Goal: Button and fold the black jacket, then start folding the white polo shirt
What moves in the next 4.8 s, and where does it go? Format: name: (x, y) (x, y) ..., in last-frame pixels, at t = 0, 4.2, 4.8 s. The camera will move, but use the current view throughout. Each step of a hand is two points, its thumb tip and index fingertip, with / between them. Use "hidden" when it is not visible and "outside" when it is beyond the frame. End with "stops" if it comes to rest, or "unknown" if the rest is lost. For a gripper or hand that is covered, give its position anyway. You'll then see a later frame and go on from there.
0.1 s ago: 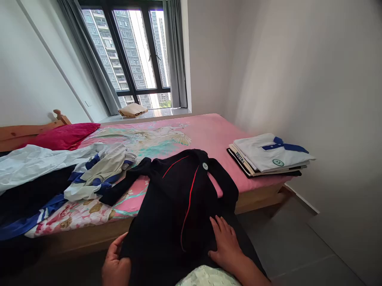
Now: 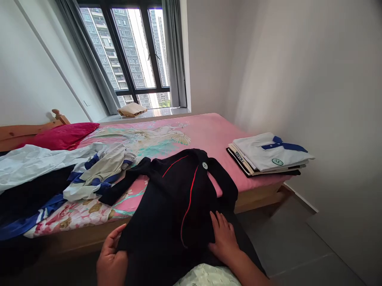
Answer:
left hand: (130, 241)/(125, 224) (171, 225)/(169, 234) (179, 191)/(174, 195)
right hand: (217, 243)/(211, 213) (208, 227)/(205, 231) (198, 224)/(197, 229)

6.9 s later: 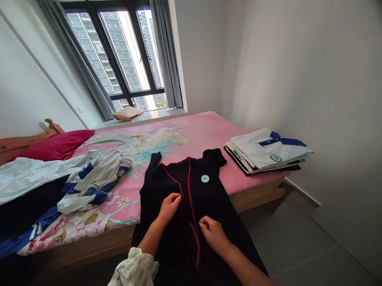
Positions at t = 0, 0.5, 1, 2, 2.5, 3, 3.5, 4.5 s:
left hand: (181, 196)/(182, 198) (176, 225)/(178, 216) (178, 227)/(180, 218) (182, 202)/(183, 205) (185, 201)/(183, 202) (180, 193)/(180, 195) (186, 209)/(184, 194) (183, 231)/(187, 224)
right hand: (202, 223)/(200, 228) (188, 222)/(186, 222) (185, 215)/(186, 214) (184, 206)/(183, 209) (189, 227)/(193, 232) (187, 222)/(190, 227) (190, 216)/(190, 219) (198, 233)/(196, 233)

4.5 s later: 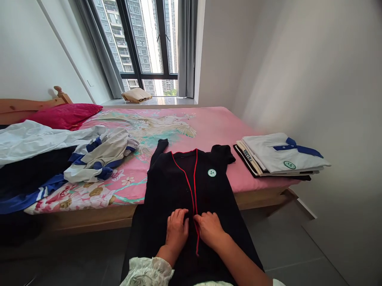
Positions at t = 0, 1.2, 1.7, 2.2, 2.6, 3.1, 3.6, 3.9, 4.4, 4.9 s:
left hand: (184, 218)/(188, 212) (199, 250)/(199, 257) (190, 237)/(192, 236) (193, 236)/(194, 237) (195, 235)/(192, 235) (197, 229)/(192, 235) (198, 232)/(190, 234) (194, 235)/(186, 235) (190, 237)/(193, 237) (194, 234)/(194, 239)
right hand: (199, 222)/(196, 222) (202, 231)/(205, 233) (205, 227)/(203, 228) (202, 235)/(199, 228) (201, 230)/(197, 227) (200, 233)/(196, 230) (200, 240)/(195, 236) (200, 238)/(196, 235) (199, 234)/(198, 229) (191, 213)/(197, 210)

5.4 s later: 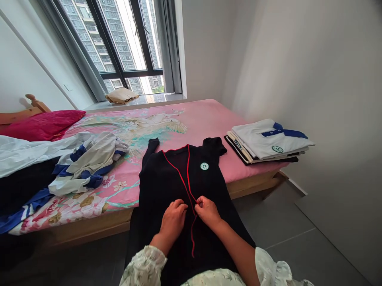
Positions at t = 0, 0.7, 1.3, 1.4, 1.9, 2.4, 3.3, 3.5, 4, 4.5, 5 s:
left hand: (185, 210)/(188, 208) (190, 206)/(192, 207) (192, 204)/(194, 200) (184, 204)/(186, 201) (186, 208)/(187, 208) (187, 209)/(189, 211) (185, 209)/(183, 210) (185, 209)/(184, 211) (187, 205)/(187, 208) (184, 202)/(183, 204) (185, 198)/(187, 195)
right hand: (198, 206)/(197, 207) (198, 206)/(198, 208) (196, 204)/(197, 208) (196, 205)/(196, 208) (195, 207)/(193, 208) (193, 208)/(191, 209) (199, 210)/(191, 208) (190, 211)/(190, 211) (191, 208)/(190, 211) (191, 219)/(192, 224) (196, 208)/(192, 207)

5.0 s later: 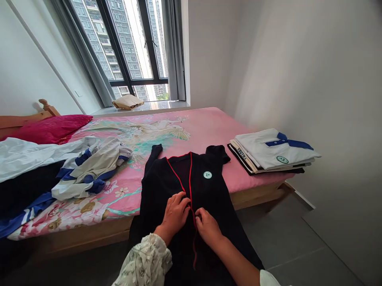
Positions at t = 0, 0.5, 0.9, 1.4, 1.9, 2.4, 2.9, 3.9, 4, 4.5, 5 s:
left hand: (188, 207)/(190, 204) (185, 219)/(187, 215) (184, 220)/(187, 220) (185, 219)/(187, 219) (188, 217)/(190, 216) (193, 218)/(193, 218) (191, 216)/(187, 220) (184, 200)/(186, 199) (184, 200)/(186, 199) (187, 197)/(188, 196) (188, 198)/(189, 198)
right hand: (199, 219)/(195, 217) (195, 221)/(189, 214) (197, 220)/(190, 217) (197, 217)/(197, 209) (194, 218)/(193, 220) (195, 219)/(194, 220) (196, 217)/(195, 218) (194, 201)/(193, 197) (196, 201)/(194, 199) (197, 198)/(194, 198) (194, 198)/(190, 198)

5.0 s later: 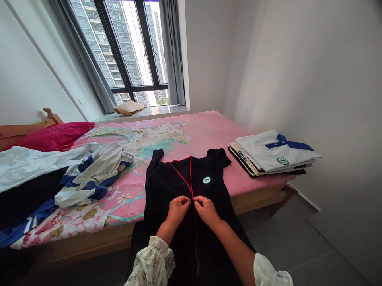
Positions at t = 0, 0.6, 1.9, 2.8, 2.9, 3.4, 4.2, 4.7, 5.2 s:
black jacket with red trim: (188, 213) (188, 214) (187, 204) (184, 201) (184, 202) (183, 204) (185, 205) (187, 209) (187, 209)
left hand: (190, 202)/(191, 202) (192, 200)/(188, 203) (195, 214)/(196, 218) (191, 220)/(192, 218) (193, 221)/(193, 222) (195, 219)/(196, 220) (194, 210)/(195, 212) (198, 210)/(196, 213) (195, 213)/(195, 216)
right hand: (196, 202)/(192, 202) (193, 205)/(193, 205) (210, 200)/(209, 206) (210, 201)/(208, 208) (209, 203)/(208, 210) (201, 220)/(201, 220) (202, 223)/(204, 225) (203, 224)/(208, 224) (202, 227)/(201, 227)

